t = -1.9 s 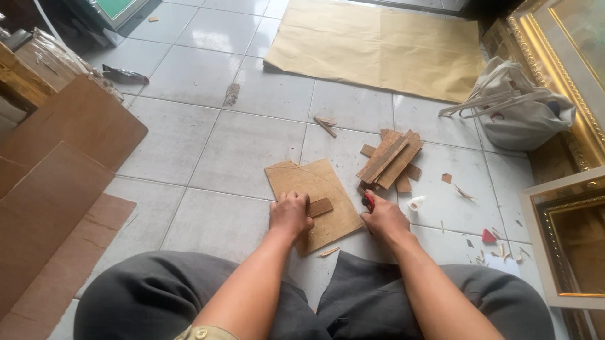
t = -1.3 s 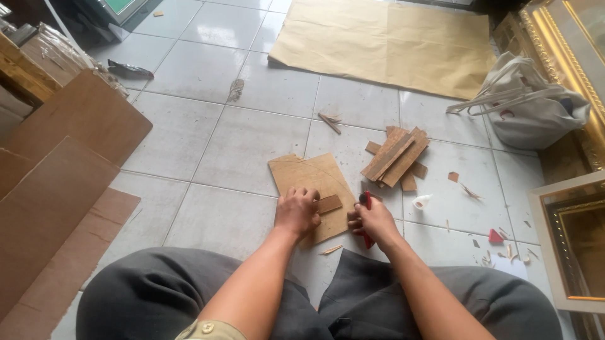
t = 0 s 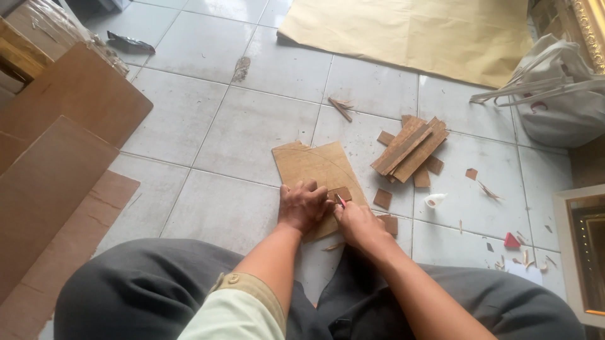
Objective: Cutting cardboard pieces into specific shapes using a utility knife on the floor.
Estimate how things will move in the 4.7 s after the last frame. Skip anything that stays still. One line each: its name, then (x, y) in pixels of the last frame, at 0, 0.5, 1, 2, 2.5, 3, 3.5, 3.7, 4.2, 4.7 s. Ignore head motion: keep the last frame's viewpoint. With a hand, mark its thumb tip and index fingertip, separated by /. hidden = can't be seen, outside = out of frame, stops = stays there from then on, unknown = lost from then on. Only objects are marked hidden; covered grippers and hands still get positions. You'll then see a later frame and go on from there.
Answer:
red utility knife: (341, 201) (345, 210) (377, 208) (413, 189) (395, 199) (379, 199) (358, 202) (348, 202) (343, 201) (347, 215)
brown cardboard strip: (334, 196) (335, 193) (349, 208) (333, 193) (346, 203) (350, 198) (339, 202) stops
small square cardboard piece: hidden hidden hidden (398, 193) (394, 195) (390, 197) stops
left hand: (328, 200)/(321, 199) (327, 198)/(322, 195) (345, 212)/(346, 207) (335, 199)/(335, 196) (340, 197)/(339, 189) (338, 201)/(337, 192) (325, 207)/(328, 201) (329, 206)/(328, 204) stops
right hand: (339, 207)/(347, 218) (343, 214)/(346, 222) (360, 217)/(361, 217) (398, 196)/(398, 197) (376, 197)/(378, 198) (361, 203)/(363, 200) (355, 205)/(354, 221) (343, 206)/(351, 217) (340, 206)/(349, 218) (345, 219)/(351, 231)

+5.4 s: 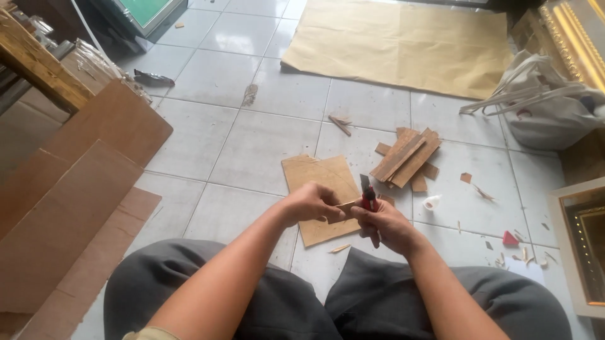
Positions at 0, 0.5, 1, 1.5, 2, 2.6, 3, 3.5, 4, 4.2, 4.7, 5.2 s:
red utility knife: (370, 203) (370, 196) (383, 197) (369, 207) (364, 204) (349, 204) (345, 202) (345, 209) (349, 220) (354, 227) (368, 193) (362, 192)
brown cardboard strip: (342, 209) (343, 204) (330, 206) (335, 205) (338, 204) (340, 202) (338, 199) (342, 203) (342, 204) (342, 208) (347, 196) (347, 208)
small square cardboard piece: hidden (355, 204) (370, 202) (385, 201) stops
left hand: (342, 217)/(340, 211) (340, 205)/(342, 205) (333, 210)/(333, 204) (329, 206)/(329, 192) (328, 208)/(334, 202) (330, 207)/(333, 208) (329, 208)/(332, 207) (333, 206)/(331, 204) (333, 206)/(332, 204) (333, 211)/(333, 206) (342, 192)/(342, 188) (341, 208)/(343, 206)
right hand: (353, 211)/(355, 213) (348, 208)/(354, 205) (367, 179)/(377, 167) (349, 208)/(356, 203) (358, 209)/(358, 211) (346, 206)/(352, 218) (344, 207)/(351, 216) (344, 214)/(350, 225) (347, 225)/(353, 238) (352, 230)/(358, 244) (369, 194)/(363, 210) (359, 194)/(361, 208)

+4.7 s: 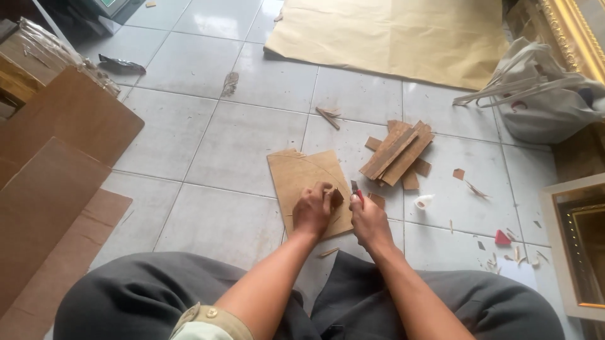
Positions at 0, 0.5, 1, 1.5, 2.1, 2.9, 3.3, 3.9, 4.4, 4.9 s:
red utility knife: (357, 195) (351, 194) (341, 202) (339, 204) (346, 218) (366, 199) (360, 190) (361, 191) (353, 197) (346, 207)
brown cardboard strip: (336, 197) (335, 210) (332, 204) (335, 202) (337, 206) (337, 201) (337, 193) (326, 196) (324, 196) (320, 208)
left hand: (330, 193)/(330, 188) (329, 210)/(331, 207) (326, 204)/(327, 206) (330, 204)/(324, 203) (328, 204)/(324, 203) (332, 197)/(338, 191) (329, 190)/(333, 188) (326, 196)/(320, 186) (326, 199)/(321, 190) (314, 212)/(313, 210)
right hand: (358, 197)/(352, 212) (348, 197)/(350, 210) (337, 207)/(345, 215) (337, 210)/(348, 221) (342, 221)/(355, 234) (351, 212)/(357, 204) (345, 195)/(346, 196) (345, 199)/(351, 197) (334, 205)/(335, 201) (340, 210)/(339, 217)

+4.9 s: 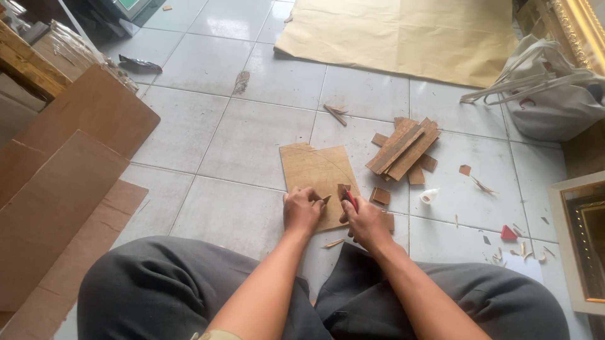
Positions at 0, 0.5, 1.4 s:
red utility knife: (351, 199) (334, 205) (353, 204)
right hand: (345, 202)/(344, 209) (331, 213)/(340, 216) (336, 205)/(341, 208)

